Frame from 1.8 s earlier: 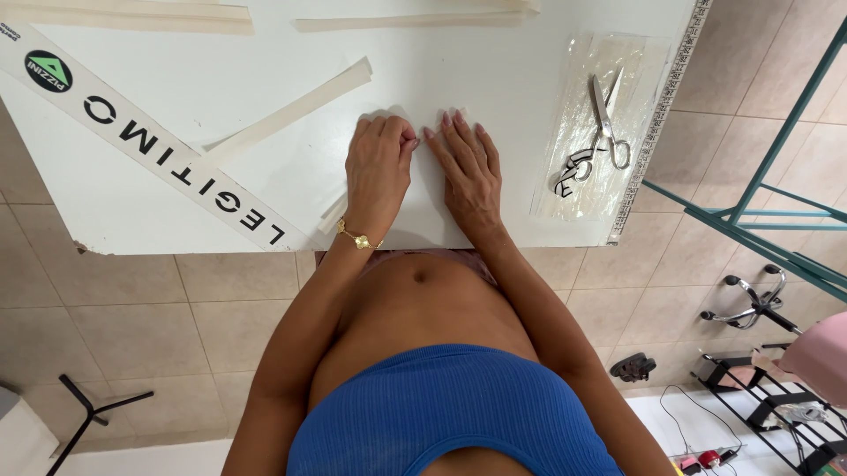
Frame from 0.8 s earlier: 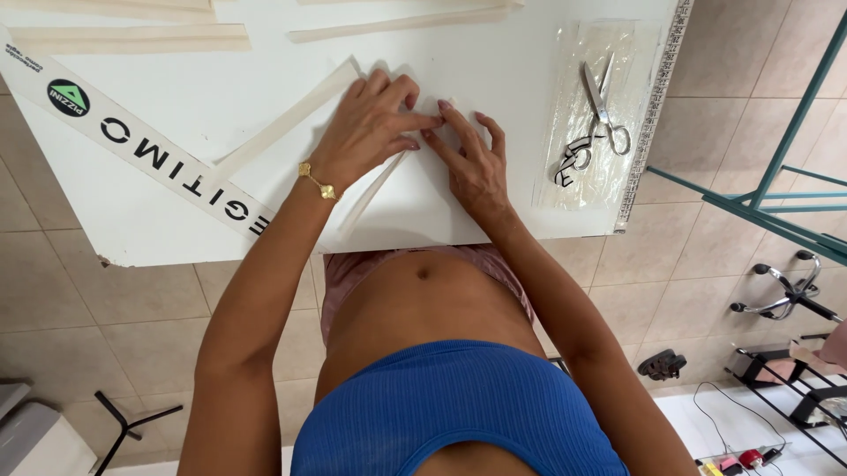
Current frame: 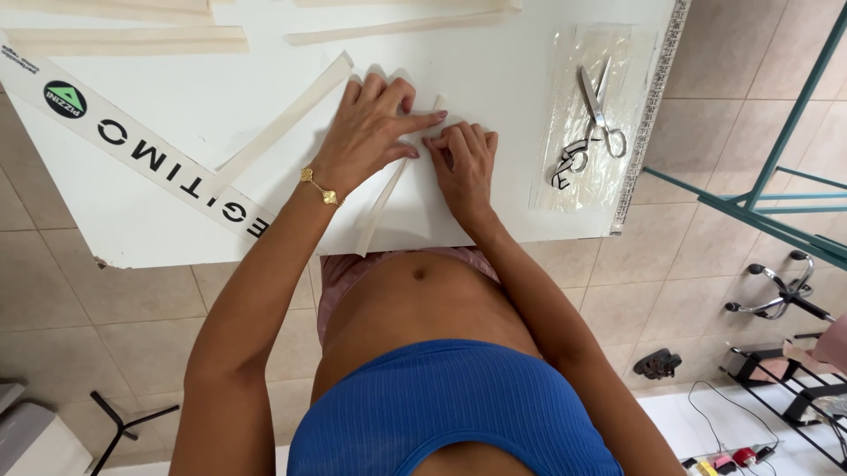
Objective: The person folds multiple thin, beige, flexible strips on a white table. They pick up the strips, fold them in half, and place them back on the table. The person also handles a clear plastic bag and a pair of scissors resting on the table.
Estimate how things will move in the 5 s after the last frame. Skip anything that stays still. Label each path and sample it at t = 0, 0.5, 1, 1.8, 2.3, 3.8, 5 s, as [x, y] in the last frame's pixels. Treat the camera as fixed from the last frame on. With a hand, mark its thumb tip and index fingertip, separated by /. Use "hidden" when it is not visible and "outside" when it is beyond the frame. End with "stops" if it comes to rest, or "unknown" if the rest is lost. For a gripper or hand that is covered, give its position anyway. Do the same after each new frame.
thin beige strip: [398, 172] [399, 172] [402, 164] [407, 161] [408, 155] [400, 168] [401, 161]
left hand: [416, 152]/[443, 114] [416, 151]/[443, 113] [416, 151]/[434, 90] [408, 161]/[402, 165] [404, 159]/[400, 158] [404, 167]/[422, 143] [403, 163]/[436, 115]
right hand: [430, 136]/[440, 153] [440, 126]/[443, 145] [450, 156]/[424, 138] [443, 166]/[418, 143] [438, 166]/[408, 152] [422, 152]/[429, 169] [424, 147]/[439, 162]

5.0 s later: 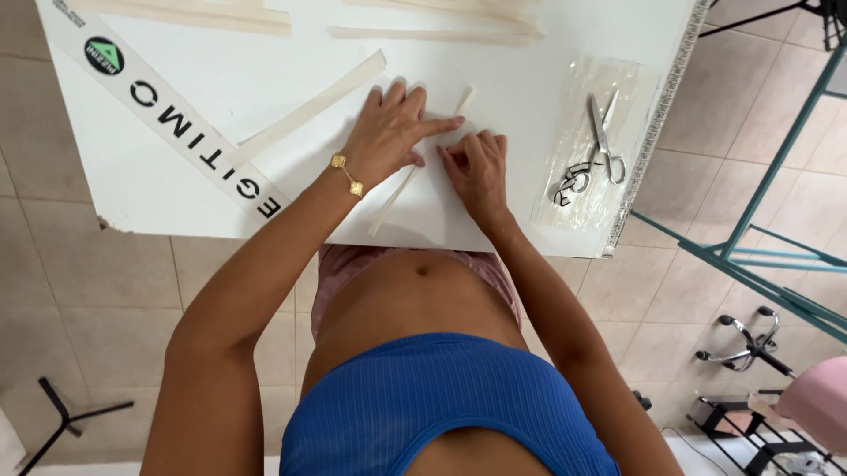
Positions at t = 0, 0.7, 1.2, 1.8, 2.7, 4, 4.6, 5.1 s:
left hand: [420, 161]/[458, 118] [412, 168]/[408, 159] [411, 168]/[406, 159] [402, 177]/[409, 170] [388, 176]/[401, 169] [397, 186]/[408, 166] [397, 176]/[436, 147] [397, 181]/[439, 143]
right hand: [443, 147]/[456, 162] [440, 174]/[422, 150] [439, 176]/[416, 154] [439, 177]/[416, 155] [439, 180]/[411, 163] [437, 184]/[406, 169] [435, 184]/[404, 170] [430, 156]/[442, 163]

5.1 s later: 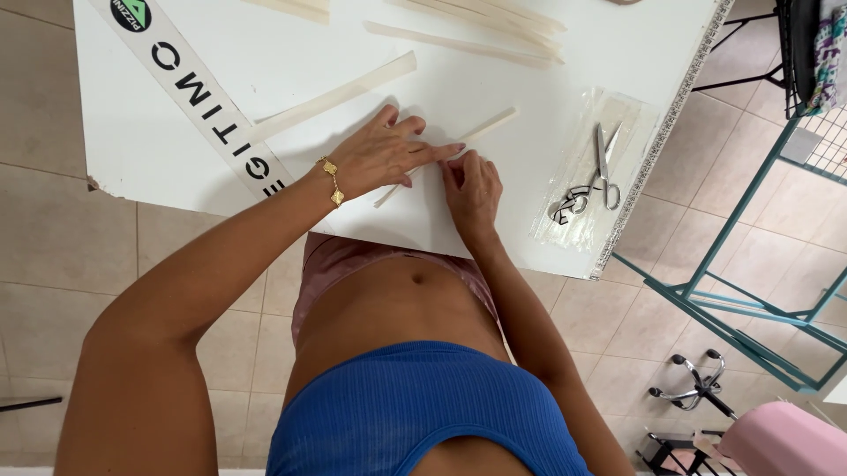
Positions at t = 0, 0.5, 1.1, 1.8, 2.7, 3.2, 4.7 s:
thin beige strip: [442, 153] [442, 150] [449, 148] [457, 144] [458, 144] [459, 147] [462, 133]
left hand: [411, 180]/[458, 148] [412, 188]/[458, 146] [421, 174]/[467, 144] [413, 163]/[406, 169] [408, 162]/[396, 175] [407, 166]/[394, 171] [399, 180]/[446, 157]
right hand: [442, 162]/[454, 169] [422, 173]/[433, 185] [432, 187]/[428, 177] [437, 177]/[424, 155] [440, 178]/[419, 154] [441, 180]/[419, 156] [417, 167]/[426, 183]

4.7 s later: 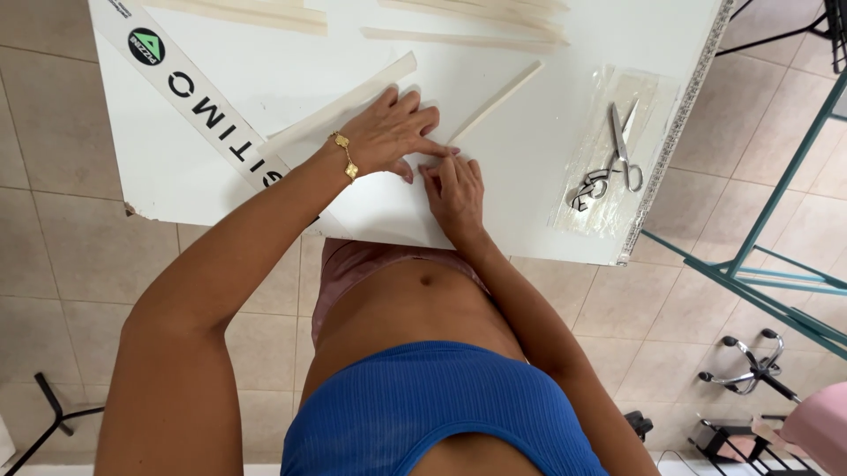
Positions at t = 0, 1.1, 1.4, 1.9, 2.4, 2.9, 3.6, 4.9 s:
thin beige strip: [468, 126] [466, 128] [465, 130] [467, 127] [468, 128] [460, 53] hidden hidden
thin beige strip: [341, 104] [341, 104] [341, 104] [341, 104] [341, 104] [343, 101] [380, 156] [366, 143]
left hand: [410, 179]/[455, 151] [407, 177]/[455, 151] [404, 183]/[457, 152] [393, 180]/[446, 152] [413, 170]/[425, 152] [352, 132]/[341, 99] [439, 167]/[423, 121] [392, 150]/[369, 159]
right hand: [426, 164]/[436, 180] [412, 177]/[420, 194] [431, 171]/[438, 184] [400, 185]/[412, 196] [475, 144]/[476, 126] [485, 59]/[494, 64] [442, 153]/[455, 131] [429, 156]/[437, 154]

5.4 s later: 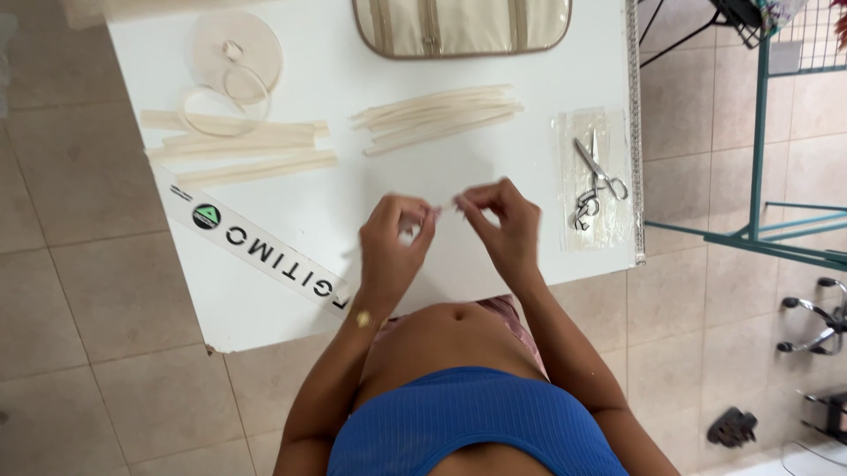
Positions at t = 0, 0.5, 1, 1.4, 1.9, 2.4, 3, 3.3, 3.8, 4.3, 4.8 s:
left hand: [436, 210]/[422, 219] [431, 208]/[437, 205] [432, 208]/[450, 199] [435, 227]/[448, 200] [432, 232]/[445, 207] [437, 229]/[448, 205] [432, 203]/[433, 210] [436, 208]/[440, 206] [432, 204]/[443, 201] [425, 208]/[440, 198] [411, 219]/[434, 206]
right hand: [457, 202]/[473, 204] [456, 200]/[468, 201] [458, 193]/[472, 188] [461, 186]/[475, 184] [456, 197]/[469, 206] [455, 195]/[472, 204] [468, 189]/[469, 191] [469, 200]/[458, 196] [460, 214]/[449, 193] stops

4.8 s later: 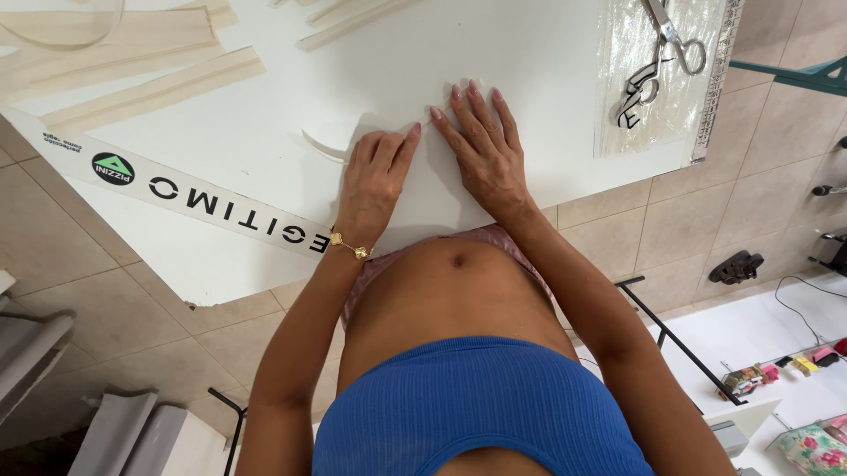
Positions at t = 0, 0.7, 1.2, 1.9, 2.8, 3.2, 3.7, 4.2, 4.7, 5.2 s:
left hand: [387, 142]/[415, 125] [382, 147]/[414, 124] [387, 161]/[411, 135] [421, 135]/[439, 109] [413, 144]/[448, 99] [413, 142]/[453, 87] [388, 120]/[456, 68] [399, 161]/[389, 156] [387, 165]/[394, 161] [381, 172]/[397, 159]
right hand: [465, 126]/[435, 108] [467, 123]/[427, 112] [465, 121]/[426, 114] [461, 121]/[429, 118] [453, 102]/[462, 125] [445, 97]/[462, 119] [437, 150]/[419, 139] [430, 161]/[400, 137] stops

